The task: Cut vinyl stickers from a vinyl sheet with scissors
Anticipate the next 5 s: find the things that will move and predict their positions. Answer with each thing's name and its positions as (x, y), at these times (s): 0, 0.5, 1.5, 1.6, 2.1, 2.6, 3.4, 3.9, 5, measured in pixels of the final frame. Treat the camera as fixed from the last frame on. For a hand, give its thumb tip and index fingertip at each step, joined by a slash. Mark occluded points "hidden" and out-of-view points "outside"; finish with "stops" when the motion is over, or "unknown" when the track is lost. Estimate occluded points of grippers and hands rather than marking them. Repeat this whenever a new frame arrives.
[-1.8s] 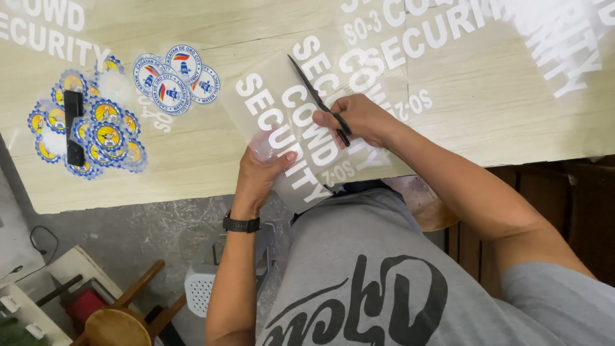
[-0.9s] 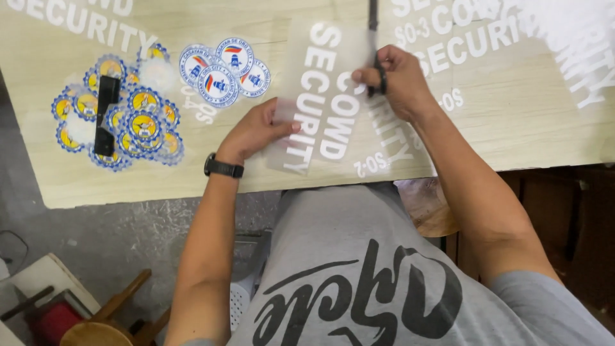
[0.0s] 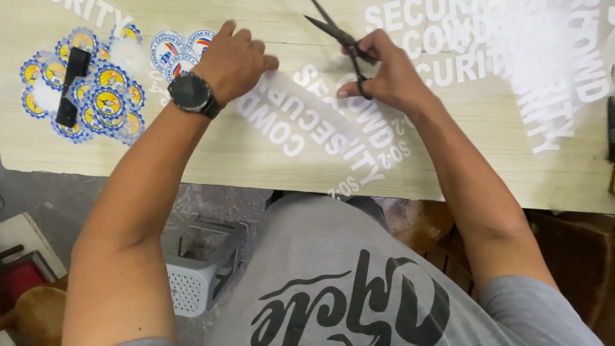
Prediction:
black scissors: (347, 41) (325, 36) (374, 130) (363, 138) (342, 120) (338, 120) (339, 109) (338, 104) (336, 100)
COWD SECURITY vinyl sticker: (293, 120) (300, 91) (272, 41) (261, 31) (261, 27) (256, 29) (280, 51) (287, 55) (293, 78)
left hand: (256, 58)/(270, 69) (268, 44)/(270, 1) (275, 47)/(250, 26) (269, 39)/(243, 13) (265, 36)/(238, 2) (261, 36)/(233, 6) (287, 59)/(261, 44) (296, 68)/(275, 55) (306, 93)/(286, 81)
right hand: (340, 91)/(357, 55) (324, 82)/(335, 69) (371, 151)/(368, 160) (362, 169)/(366, 169) (338, 157)/(349, 150) (334, 160)/(351, 155) (332, 146)/(340, 140) (330, 139)/(340, 137) (325, 129)/(335, 130)

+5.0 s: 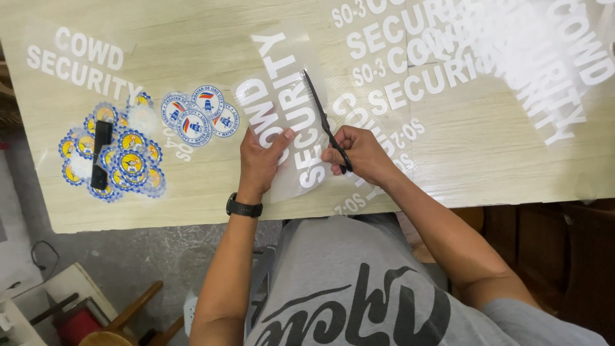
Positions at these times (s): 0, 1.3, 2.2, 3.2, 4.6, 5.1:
black scissors: (326, 125) (324, 93) (259, 80) hidden (400, 51) (382, 55)
COWD SECURITY vinyl sticker: (281, 113) (281, 140) (210, 151) (198, 111) (175, 118) (175, 118)
COWD SECURITY SO-2 vinyl sheet: (363, 139) (363, 139) (363, 139) (363, 139) (328, 129) (256, 138)
clear vinyl offcut strip: hidden hidden (275, 148) (275, 148) (301, 77) (209, 100)
left hand: (293, 126)/(275, 117) (293, 154)/(274, 137) (225, 171)/(212, 139) (205, 114)/(192, 91) (309, 88)/(296, 74) (231, 107)/(219, 104)
right hand: (319, 154)/(330, 152) (317, 124)/(332, 122) (267, 120)/(282, 97) outside (389, 91)/(410, 82) (381, 81)/(402, 71)

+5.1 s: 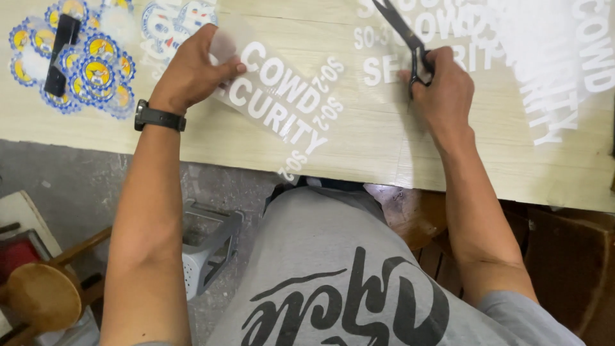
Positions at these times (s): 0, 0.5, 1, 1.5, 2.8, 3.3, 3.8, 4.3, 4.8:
black scissors: (414, 43) (439, 66) (387, 46) (339, 39) (341, 131) (338, 128) (368, 125) (372, 123) (358, 125)
COWD SECURITY SO-2 vinyl sheet: (279, 96) (246, 88) (261, 135) (259, 131) (230, 130) (236, 129) (232, 126) (229, 142) (231, 141)
clear vinyl offcut strip: (223, 45) (200, 79) hidden hidden hidden hidden hidden hidden hidden
left hand: (244, 61)/(231, 53) (230, 77)/(213, 67) (253, 101)/(243, 84) (258, 56)/(236, 30) (279, 99)/(281, 73) (286, 100)/(287, 75) (276, 70)/(263, 69) (293, 96)/(280, 105) (298, 100)/(288, 105)
right hand: (405, 71)/(430, 65) (411, 105)/(435, 99) (365, 79)/(384, 67) (316, 75)/(338, 68) (345, 169)/(366, 155) (341, 168)/(366, 155) (384, 164)/(395, 148) (398, 158)/(407, 134) (385, 157)/(401, 132)

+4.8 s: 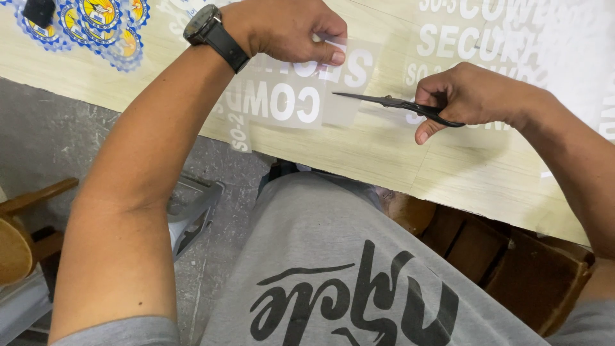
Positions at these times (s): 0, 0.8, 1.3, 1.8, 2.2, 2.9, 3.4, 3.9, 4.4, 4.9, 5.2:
black scissors: (394, 102) (420, 101) (402, 45) (426, 24) (437, 52) (410, 20) (452, 26) (378, 78) (373, 69) (370, 69) (368, 68)
COWD SECURITY SO-2 vinyl sheet: (290, 86) (292, 69) (316, 53) (316, 38) (295, 34) (325, 63) (333, 66) (335, 70) (335, 82) (334, 85) (336, 88)
clear vinyl offcut strip: hidden hidden hidden hidden hidden hidden hidden outside (327, 6) (323, 11) (321, 13)
left hand: (341, 60)/(326, 64) (349, 17)/(345, 1) outside (332, 73)/(328, 70) (322, 53)/(324, 49) (331, 69)/(324, 53) (364, 1)/outside outside/(347, 1) (359, 15)/(352, 19) (356, 20)/(350, 24) (354, 22)/(348, 24)
right hand: (416, 141)/(439, 118) (434, 145)/(441, 125) (367, 86)/(385, 81) (406, 29)/(442, 22) (405, 76)/(423, 73) (381, 41)/(417, 20) (416, 5)/(444, 4) (370, 122)/(377, 112) (362, 112)/(375, 105) stops

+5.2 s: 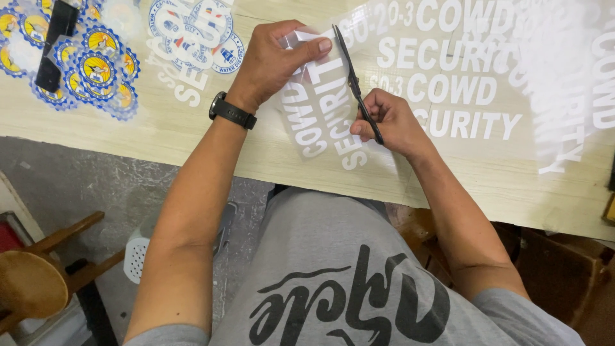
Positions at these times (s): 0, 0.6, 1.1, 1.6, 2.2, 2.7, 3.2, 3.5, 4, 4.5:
black scissors: (354, 83) (352, 80) (363, 45) (393, 45) (518, 51) (560, 52) (562, 44) (534, 31) (463, 47) (392, 58)
COWD SECURITY SO-2 vinyl sheet: (322, 108) (333, 106) (297, 128) (309, 119) (394, 97) (417, 88) (412, 94) (408, 97) (322, 104) (319, 83)
clear vinyl offcut strip: (298, 40) (299, 45) (313, 51) hidden hidden hidden hidden hidden hidden hidden
small SO-2 vinyl sticker: hidden hidden hidden (241, 33) (241, 33) (275, 18) (331, 6) (331, 6) hidden hidden
left hand: (330, 45)/(326, 47) (329, 48)/(325, 49) (339, 81)/(324, 61) (262, 94)/(253, 79) (317, 74)/(304, 37) (313, 68)/(295, 39) (345, 61)/(344, 62) (385, 76)/(380, 67) (326, 73)/(321, 75) (308, 47)/(288, 52)
right hand: (349, 126)/(369, 119) (343, 123)/(367, 116) (340, 82)/(370, 60) (366, 84)/(392, 76) (469, 72)/(503, 64) (500, 68)/(544, 67) (491, 71)/(535, 61) (467, 67)/(507, 56) (423, 94)/(450, 78) (363, 94)/(385, 89)

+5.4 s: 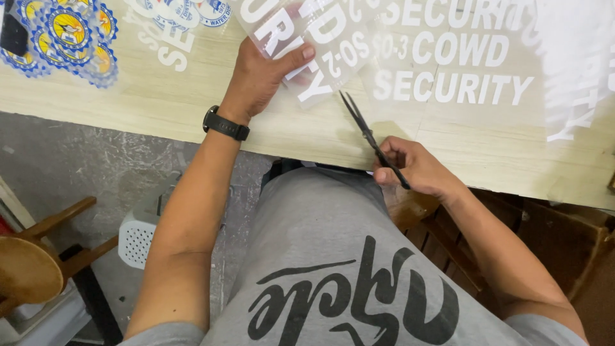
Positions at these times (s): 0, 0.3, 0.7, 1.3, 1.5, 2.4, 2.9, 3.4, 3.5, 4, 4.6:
black scissors: (370, 137) (353, 124) (351, 123) (350, 123) (345, 120) (380, 122) (359, 122) (353, 123) (354, 122) (347, 124) (343, 124)
COWD SECURITY SO-2 vinyl sheet: (303, 40) (304, 46) (301, 47) (297, 47) (294, 46) (274, 60) (283, 73) (295, 75) (297, 75) (303, 78) (307, 78)
left hand: (312, 52)/(301, 14) (315, 60)/(304, 19) (312, 61)/(300, 19) (314, 67)/(303, 28) (313, 70)/(301, 34) (273, 70)/(277, 51) (280, 86)/(288, 65) (290, 89)/(295, 78) (290, 89)/(296, 78) (295, 92)/(303, 80) (298, 95)/(304, 84)
right hand: (374, 174)/(386, 167) (357, 164)/(371, 157) (354, 162)/(366, 154) (352, 162)/(371, 154) (348, 158)/(366, 152) (400, 155)/(408, 147) (379, 148)/(390, 143) (377, 151)/(388, 143) (378, 152)/(390, 143) (369, 154)/(386, 142) (365, 154)/(380, 141)

